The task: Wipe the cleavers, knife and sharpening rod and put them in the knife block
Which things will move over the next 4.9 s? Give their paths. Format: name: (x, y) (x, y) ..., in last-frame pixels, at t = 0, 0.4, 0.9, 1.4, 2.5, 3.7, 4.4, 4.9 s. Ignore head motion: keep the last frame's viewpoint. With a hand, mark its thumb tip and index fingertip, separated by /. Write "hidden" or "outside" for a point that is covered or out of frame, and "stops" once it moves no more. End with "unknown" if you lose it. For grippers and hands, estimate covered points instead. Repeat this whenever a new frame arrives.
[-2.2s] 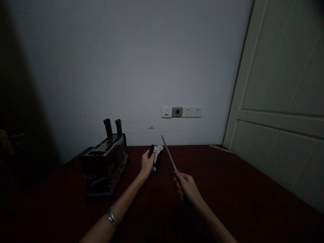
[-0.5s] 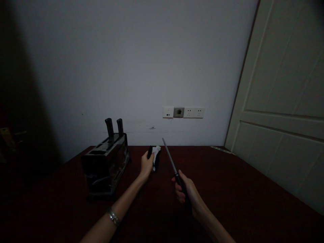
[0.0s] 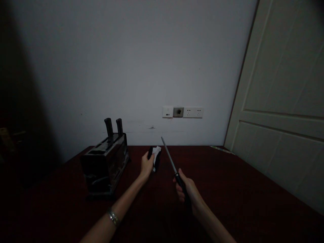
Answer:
black and white wiping cloth: (155, 156) (155, 156) (155, 156) (152, 144) (176, 164) (173, 155) (164, 155) (173, 164)
left hand: (155, 154)/(155, 152) (155, 154)/(155, 152) (155, 154)/(155, 153) (154, 145)/(154, 142) (173, 169)/(179, 161) (168, 159)/(174, 151) (165, 151)/(166, 152) (177, 161)/(177, 163)

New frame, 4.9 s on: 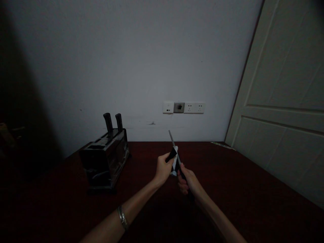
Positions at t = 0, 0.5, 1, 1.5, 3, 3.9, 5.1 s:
sharpening rod with black handle: (179, 161) (176, 156) (179, 164) (174, 163) (175, 159) (172, 153) (171, 156)
black and white wiping cloth: (174, 159) (174, 168) (158, 152) (155, 150) (177, 174) (168, 164) (167, 164)
left hand: (177, 156)/(178, 158) (177, 166)/(178, 171) (158, 149)/(158, 149) (155, 147)/(155, 147) (171, 183)/(179, 174) (167, 167)/(170, 159) (166, 168)/(170, 162)
right hand: (181, 162)/(179, 173) (180, 162)/(178, 174) (178, 165)/(176, 172) (175, 170)/(174, 172) (177, 174)/(177, 169) (175, 170)/(175, 169) (173, 172)/(173, 171)

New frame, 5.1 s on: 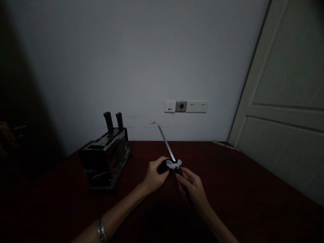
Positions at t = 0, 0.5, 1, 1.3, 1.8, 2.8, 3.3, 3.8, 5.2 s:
black and white wiping cloth: (169, 165) (167, 165) (168, 166) (160, 158) (161, 158) (168, 166) (166, 166) (160, 158) (166, 167)
left hand: (168, 169)/(172, 164) (167, 168)/(168, 166) (168, 169)/(171, 165) (160, 157)/(161, 155) (166, 159)/(164, 155) (170, 169)/(172, 163) (169, 169)/(172, 165) (163, 159)/(163, 155) (169, 169)/(171, 165)
right hand: (176, 174)/(175, 173) (176, 173)/(176, 175) (179, 171)/(178, 177) (180, 169)/(174, 167) (175, 174)/(178, 176) (177, 173)/(179, 178) (179, 171)/(179, 177) (179, 171)/(174, 172) (181, 173)/(174, 176)

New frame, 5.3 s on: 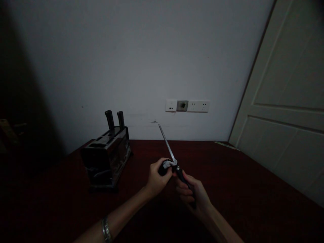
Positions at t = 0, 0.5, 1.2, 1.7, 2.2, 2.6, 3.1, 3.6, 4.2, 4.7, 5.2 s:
sharpening rod with black handle: (173, 158) (175, 161) (177, 162) (175, 158) (175, 159) (175, 160) (177, 161) (177, 161) (181, 159) (179, 161) (179, 163)
black and white wiping cloth: (167, 165) (166, 166) (162, 163) (168, 166) (167, 166) (167, 166) (167, 166) (168, 168) (158, 154) (160, 190) (142, 210)
left hand: (170, 168)/(172, 164) (169, 168)/(172, 165) (166, 163)/(168, 160) (170, 167)/(174, 164) (170, 168)/(173, 165) (170, 168)/(173, 165) (170, 168)/(173, 164) (171, 168)/(171, 166) (160, 153)/(162, 150) (149, 195)/(165, 184) (134, 232)/(151, 201)

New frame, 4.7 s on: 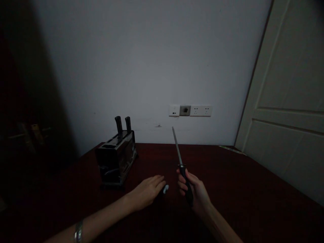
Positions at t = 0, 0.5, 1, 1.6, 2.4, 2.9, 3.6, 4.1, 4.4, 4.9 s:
sharpening rod with black handle: (180, 161) (180, 163) (181, 164) (182, 161) (117, 63) (110, 88) (113, 104) (115, 108) (116, 108) (116, 111)
black and white wiping cloth: (164, 190) (147, 207) (144, 206) (140, 204) stops
left hand: (154, 192)/(168, 183) (140, 224)/(156, 198) (174, 205)/(175, 186) (179, 194)/(187, 185) (112, 16)/(108, 29) (110, 58)/(107, 62) (115, 79)/(113, 83) (117, 83)/(114, 86) (119, 84)/(116, 87) (119, 87)/(116, 90)
right hand: (184, 170)/(178, 171) (182, 171)/(177, 173) (182, 171)/(177, 172) (185, 169)/(174, 173) (173, 177)/(166, 185) (171, 179)/(165, 187) stops

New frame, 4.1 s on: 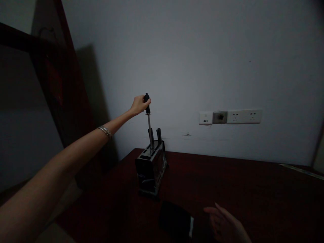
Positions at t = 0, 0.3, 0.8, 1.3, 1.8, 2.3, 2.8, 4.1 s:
sharpening rod with black handle: (149, 122) (150, 122) (150, 124) (150, 128) (151, 135) (152, 143) (153, 147) (152, 147)
left hand: (150, 100)/(148, 103) (152, 101)/(149, 104) (152, 103)/(149, 106) (152, 109)/(149, 111) (153, 118)/(149, 120) (154, 128)/(150, 130) (154, 135)/(151, 136) (154, 139)/(152, 138)

